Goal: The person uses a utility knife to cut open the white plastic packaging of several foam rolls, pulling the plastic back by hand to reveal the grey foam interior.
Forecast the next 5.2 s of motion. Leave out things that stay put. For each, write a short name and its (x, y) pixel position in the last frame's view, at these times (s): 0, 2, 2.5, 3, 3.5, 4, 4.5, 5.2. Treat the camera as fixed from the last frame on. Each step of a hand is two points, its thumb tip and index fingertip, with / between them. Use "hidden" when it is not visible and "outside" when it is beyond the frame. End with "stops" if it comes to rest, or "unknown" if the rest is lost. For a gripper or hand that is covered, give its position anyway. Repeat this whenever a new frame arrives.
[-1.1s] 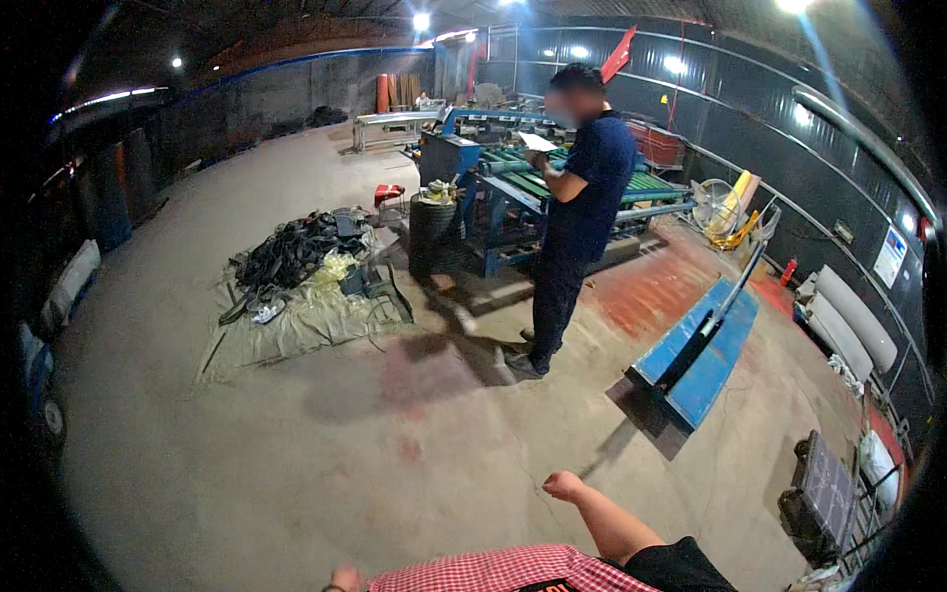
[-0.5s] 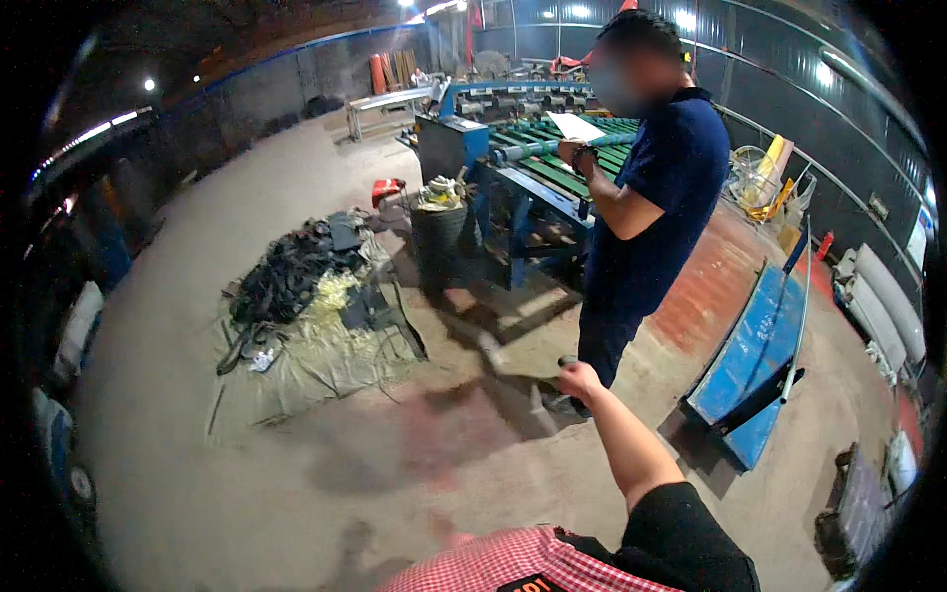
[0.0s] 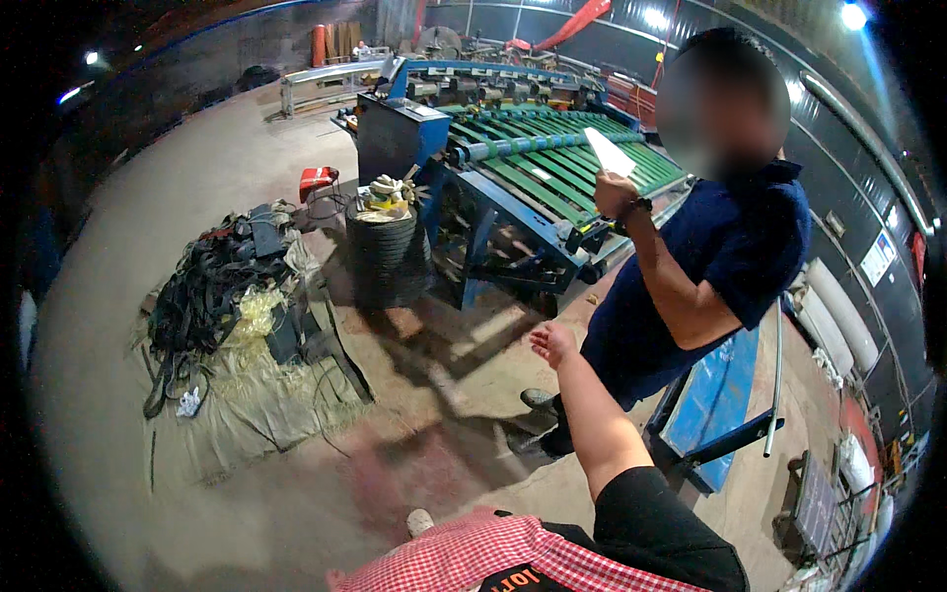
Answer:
left hand: (337, 555)/(336, 557) (553, 564)/(549, 562) outside unknown
right hand: (545, 320)/(538, 325) outside outside unknown

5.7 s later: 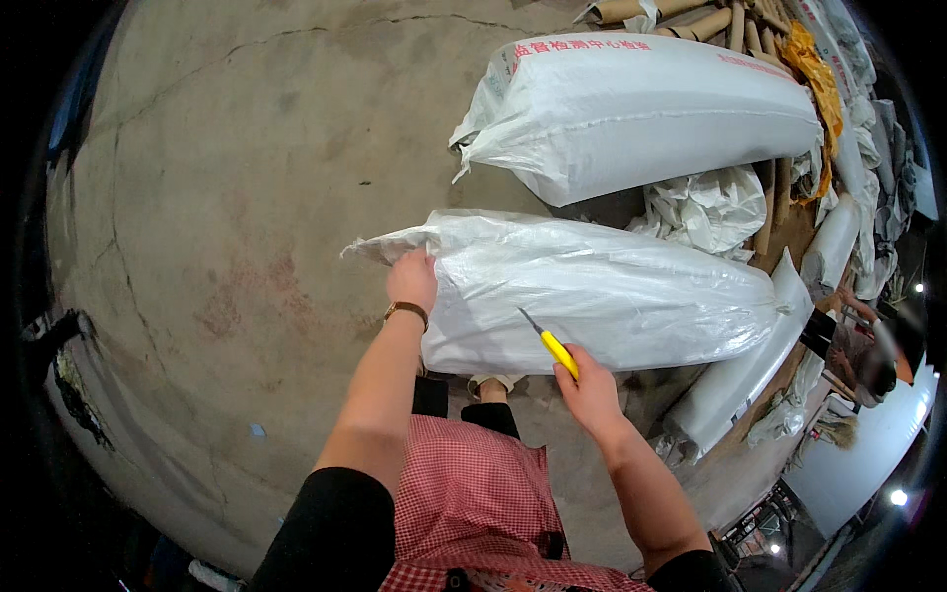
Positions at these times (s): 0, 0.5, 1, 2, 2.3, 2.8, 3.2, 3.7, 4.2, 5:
yellow utility knife: (556, 349) (479, 302) (619, 311) (597, 300) (598, 309) (694, 320) (681, 317) (698, 315) (729, 317) (766, 330)
grey foam roll in white plastic wrapping: (580, 299) (582, 297) (578, 298) (611, 299) (595, 297) (596, 296) (605, 294) (631, 303) (636, 304) (644, 304)
left hand: (433, 258)/(423, 265) (430, 281)/(425, 286) (429, 284)/(424, 288) (552, 321)/(550, 320) (555, 334)/(556, 335) (592, 353)/(588, 325) (625, 336)/(613, 330) (629, 354)/(618, 351) (673, 327)/(658, 322) (703, 337)/(692, 324)
right hand: (558, 366)/(565, 349) (509, 318)/(510, 305) (636, 319)/(639, 316) (621, 309)/(618, 303) (621, 314)/(618, 314) (708, 327)/(707, 324) (695, 324)/(695, 315) (712, 323)/(708, 323) (741, 324)/(737, 321) (771, 339)/(772, 335)

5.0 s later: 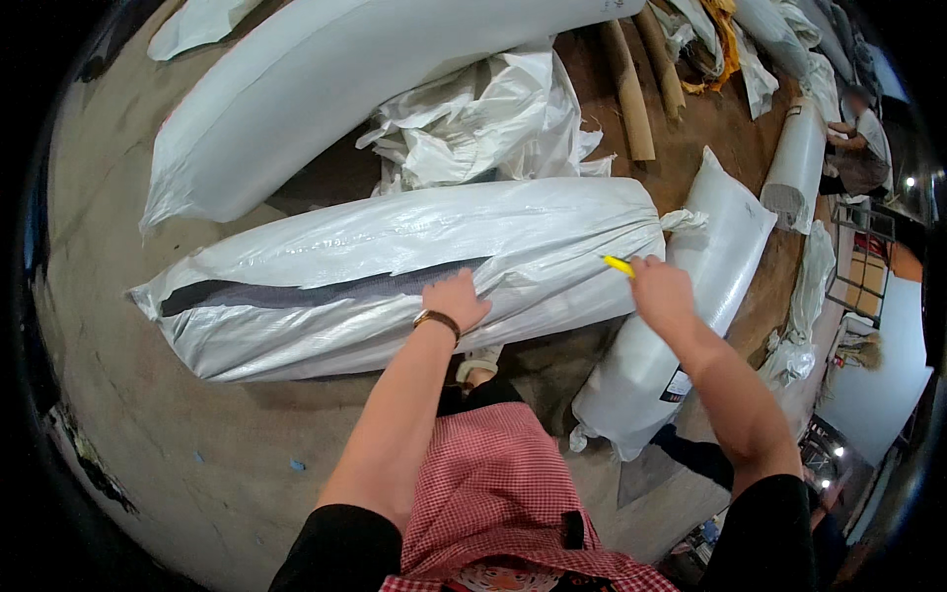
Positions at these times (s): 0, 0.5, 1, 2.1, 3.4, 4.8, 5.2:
yellow utility knife: (618, 265) (578, 251) (645, 250) (663, 240) (676, 244) (670, 236) (681, 247)
grey foam roll in white plastic wrapping: (417, 278) (449, 269) (486, 260) (548, 250) (561, 249) stops
left hand: (482, 305)/(464, 289) (488, 306)/(474, 303) (590, 278)/(574, 268) (634, 257)/(624, 261) (641, 253)/(635, 245) stops
right hand: (634, 279)/(636, 270) (599, 259)/(600, 257) (667, 261)/(664, 256) (682, 251)/(680, 243) (691, 257)/(690, 245) (685, 250)/(685, 241) (696, 257)/(694, 254)

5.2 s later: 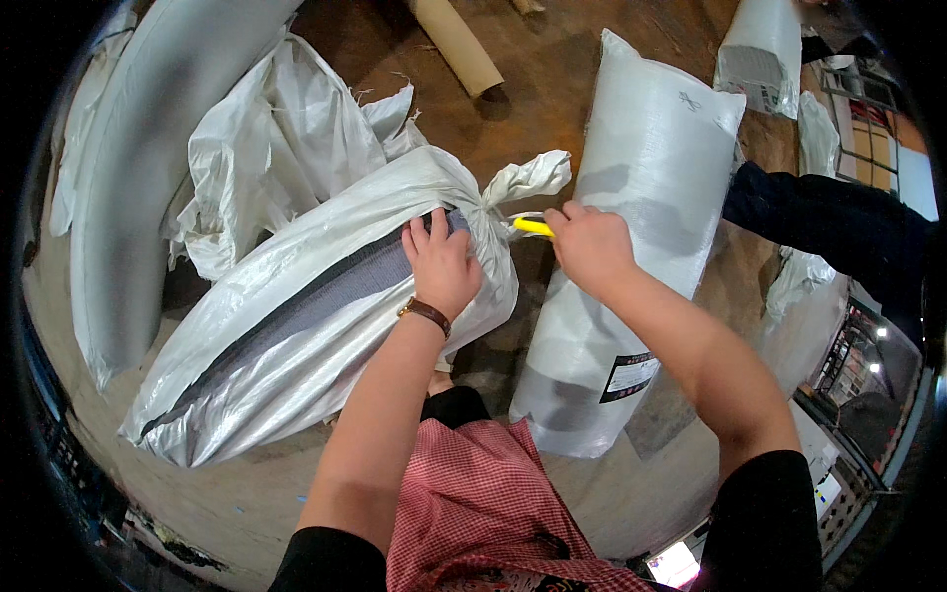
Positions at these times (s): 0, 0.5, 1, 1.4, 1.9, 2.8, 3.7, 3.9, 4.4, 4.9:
yellow utility knife: (531, 226) (519, 226) (512, 223) (519, 223) (525, 227) (574, 242) (475, 479) (433, 503) (400, 560) (237, 540)
grey foam roll in white plastic wrapping: (334, 306) (344, 303) (341, 303) (340, 302) (337, 304) (327, 312) (246, 375) (229, 401) (192, 443) (171, 449)
left hand: (469, 259)/(468, 241) (479, 255)/(478, 238) (479, 255)/(480, 239) (478, 253)/(483, 242) (480, 255)/(486, 243) (479, 261)/(479, 243) (240, 440)/(241, 439) (273, 479)/(266, 466) (192, 478)/(180, 464) (144, 448)/(147, 437)
right hand: (564, 234)/(562, 229) (550, 233)/(549, 228) (548, 232)/(545, 221) (551, 226)/(553, 222) (555, 236)/(547, 219) (590, 264)/(595, 250) (476, 493)/(480, 488) (434, 518)/(440, 510) (395, 559)/(397, 557) (233, 540)/(236, 536)

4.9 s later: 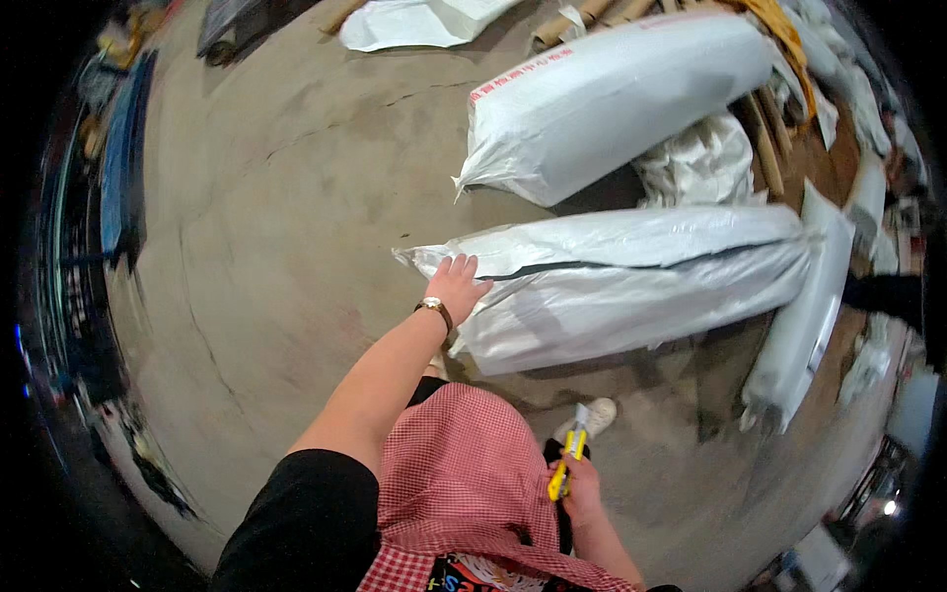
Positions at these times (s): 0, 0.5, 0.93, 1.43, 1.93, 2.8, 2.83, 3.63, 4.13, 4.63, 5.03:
yellow utility knife: (568, 456) (479, 421) (445, 349) (444, 297) (436, 298) (412, 290) (412, 293) (378, 326) (398, 342) (408, 302) (383, 324)
grey foam roll in white plastic wrapping: (618, 284) (621, 279) (609, 272) (581, 275) (564, 286) (544, 288) (546, 291) (536, 286) (529, 288) stops
left hand: (470, 289)/(487, 279) (458, 273)/(476, 275) (461, 271)/(466, 281) (461, 267)/(459, 267) (440, 262)/(438, 262) (413, 260)/(416, 257) (414, 260)/(416, 258) (403, 250)/(404, 240) (398, 245)/(396, 241) (397, 249)/(395, 243) (402, 247)/(403, 248)
right hand: (570, 452)/(564, 451) (471, 421)/(467, 422) (443, 342)/(435, 345) (430, 303)/(435, 317) (419, 304)/(424, 314) (397, 309)/(408, 312) (397, 310)/(408, 314) (368, 342)/(377, 346) (385, 347)/(394, 353) (397, 318)/(410, 318) (374, 337)/(393, 334)

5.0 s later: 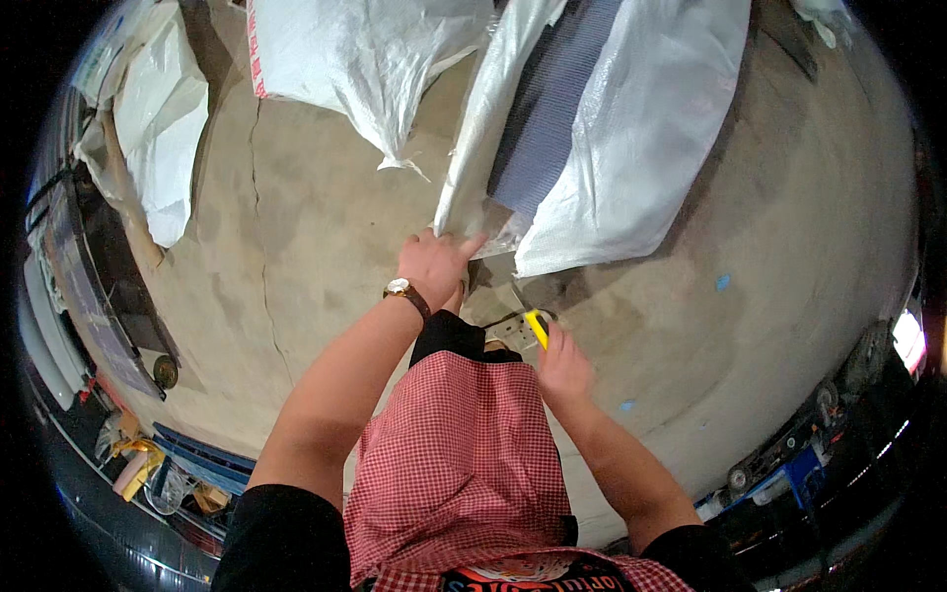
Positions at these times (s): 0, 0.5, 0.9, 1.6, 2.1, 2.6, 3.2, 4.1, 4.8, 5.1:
yellow utility knife: (536, 327) (556, 285) (568, 289) (554, 271) (542, 288) (527, 273) (561, 278) (557, 279) (613, 292) (598, 285)
grey foam roll in white plastic wrapping: (607, 126) (612, 113) (600, 97) (619, 117) (618, 124) (616, 126) (618, 130) (604, 117) (616, 137) (611, 110)
left hand: (454, 261)/(454, 257) (482, 267)/(483, 258) (488, 267)/(489, 265) (471, 253)/(470, 250) (478, 251)/(484, 243) (482, 235)/(483, 230) (488, 236)/(482, 226) (461, 211)/(461, 179) (504, 217)/(501, 197) (504, 289)/(515, 255)
right hand: (544, 347)/(555, 323) (550, 304)/(566, 281) (564, 306)/(580, 287) (555, 288)/(570, 276) (537, 311)/(551, 294) (527, 292)/(541, 268) (563, 299)/(574, 285) (582, 286)/(574, 267) (615, 298)/(620, 282) (587, 300)/(603, 282)

